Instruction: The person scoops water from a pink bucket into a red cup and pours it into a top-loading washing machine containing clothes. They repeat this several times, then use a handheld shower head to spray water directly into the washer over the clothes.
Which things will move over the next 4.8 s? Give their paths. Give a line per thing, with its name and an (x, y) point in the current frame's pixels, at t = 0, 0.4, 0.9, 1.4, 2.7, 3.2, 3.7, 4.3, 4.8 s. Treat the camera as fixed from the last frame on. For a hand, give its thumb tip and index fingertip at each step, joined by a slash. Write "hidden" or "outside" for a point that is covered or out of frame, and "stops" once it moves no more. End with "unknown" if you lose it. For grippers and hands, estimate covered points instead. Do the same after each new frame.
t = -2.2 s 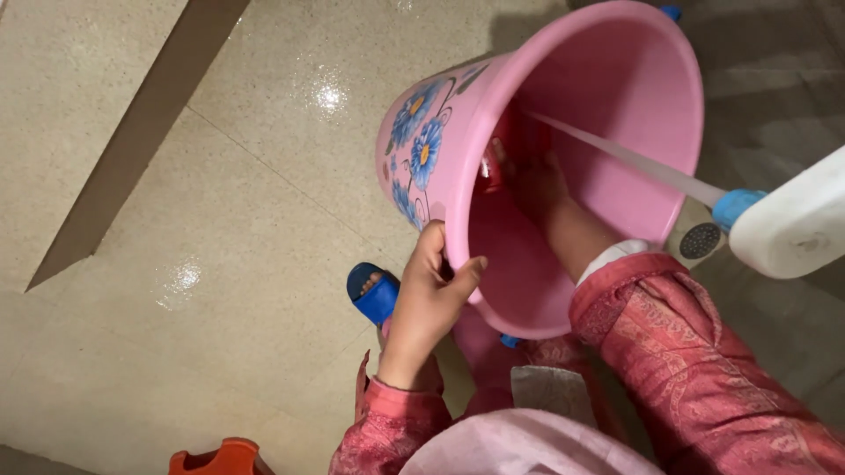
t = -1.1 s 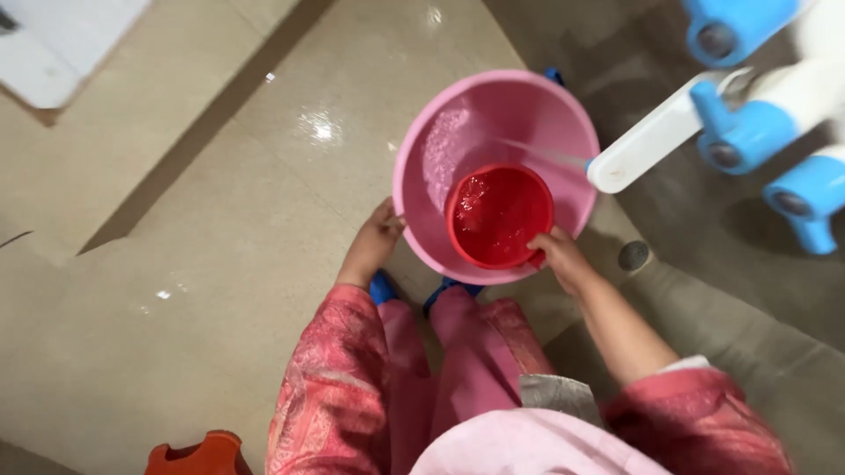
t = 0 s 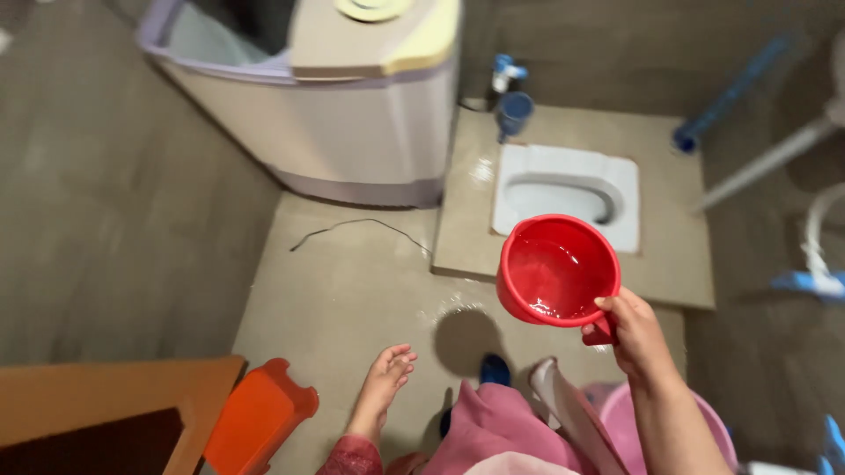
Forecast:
red plastic mug: (557, 272) (400, 165) (215, 82) (147, 48) outside outside outside stops
left hand: (407, 357)/(410, 349) (338, 266)/(344, 261) (206, 151)/(232, 148) (110, 83)/(144, 97) (194, 28)/(204, 34) (356, 23)/(364, 18) (372, 16)/(377, 18) (354, 22)/(356, 28) (345, 13)/(351, 17)
right hand: (598, 304)/(590, 296) (462, 182)/(453, 180) (275, 72)/(274, 90) (224, 60)/(224, 70) outside/(315, 8) outside outside outside outside

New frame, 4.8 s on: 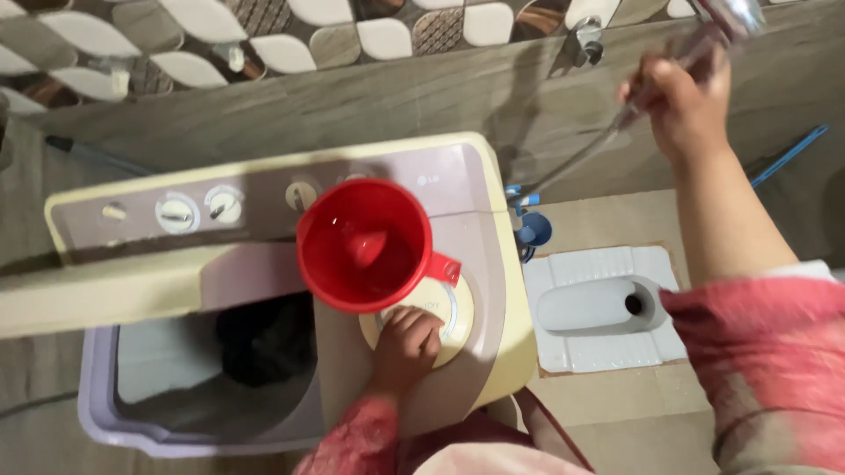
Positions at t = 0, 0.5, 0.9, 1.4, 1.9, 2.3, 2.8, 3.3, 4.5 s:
chrome handheld spray head: (706, 40) (407, 364) (291, 348) (277, 325) (286, 331) (281, 340) (290, 350) (289, 355) (288, 357)
left hand: (431, 331)/(439, 332) (384, 369)/(392, 356) (252, 401)/(209, 400) (264, 397)/(218, 394) (252, 403)/(212, 400) (255, 406)/(214, 403) (252, 411)/(211, 408) stops
right hand: (651, 66)/(669, 63) (480, 339)/(450, 347) (329, 316)/(353, 335) (314, 288)/(342, 309) (325, 294)/(350, 317) (321, 303)/(349, 325) (322, 315)/(350, 337) (317, 320)/(346, 341) (316, 324)/(345, 343)

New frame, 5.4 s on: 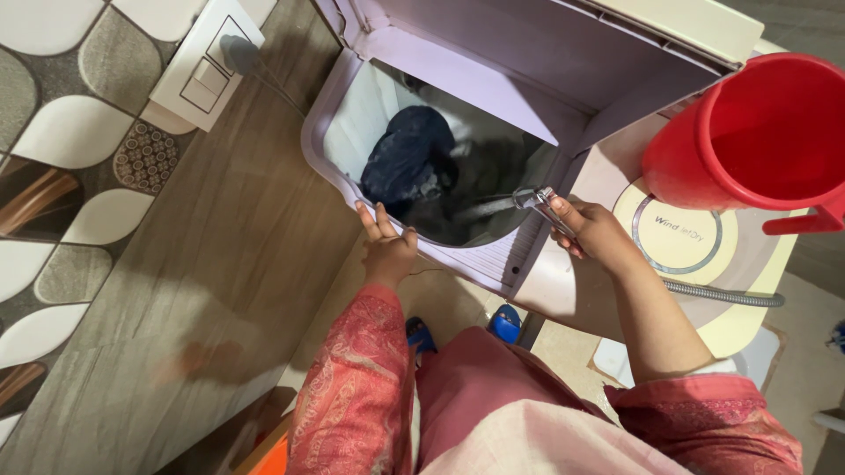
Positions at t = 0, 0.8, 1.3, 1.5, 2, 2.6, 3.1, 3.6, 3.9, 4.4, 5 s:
chrome handheld spray head: (541, 205) (542, 204) (542, 202) (542, 203) (542, 202) (541, 202) (543, 202) (541, 201) (542, 201) (544, 200) (559, 198)
right hand: (550, 194)/(552, 229) (551, 195)/(551, 230) (550, 192)/(551, 228) (550, 192)/(551, 228) (550, 191)/(551, 228) (550, 190)/(550, 226) (551, 190)/(551, 227) (550, 189)/(550, 226) (550, 189)/(551, 226) (553, 188)/(553, 225) (574, 188)/(559, 221)

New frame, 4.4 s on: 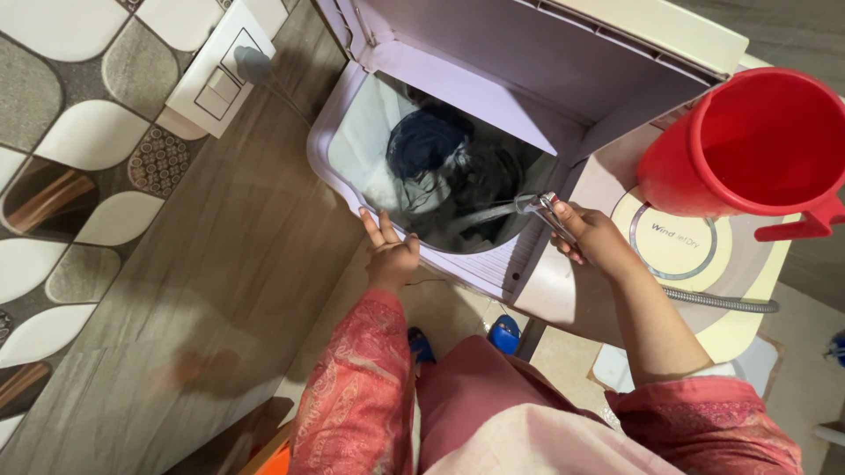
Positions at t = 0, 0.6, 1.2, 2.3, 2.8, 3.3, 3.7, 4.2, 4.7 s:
chrome handheld spray head: (544, 210) (558, 208) (579, 207) (598, 216) (606, 216) (613, 219) stops
right hand: (553, 198)/(552, 234) (573, 198)/(558, 231) (601, 202)/(572, 228) (624, 217)/(593, 246) (643, 220)/(591, 243) (653, 226)/(590, 243) (661, 228)/(596, 239) stops

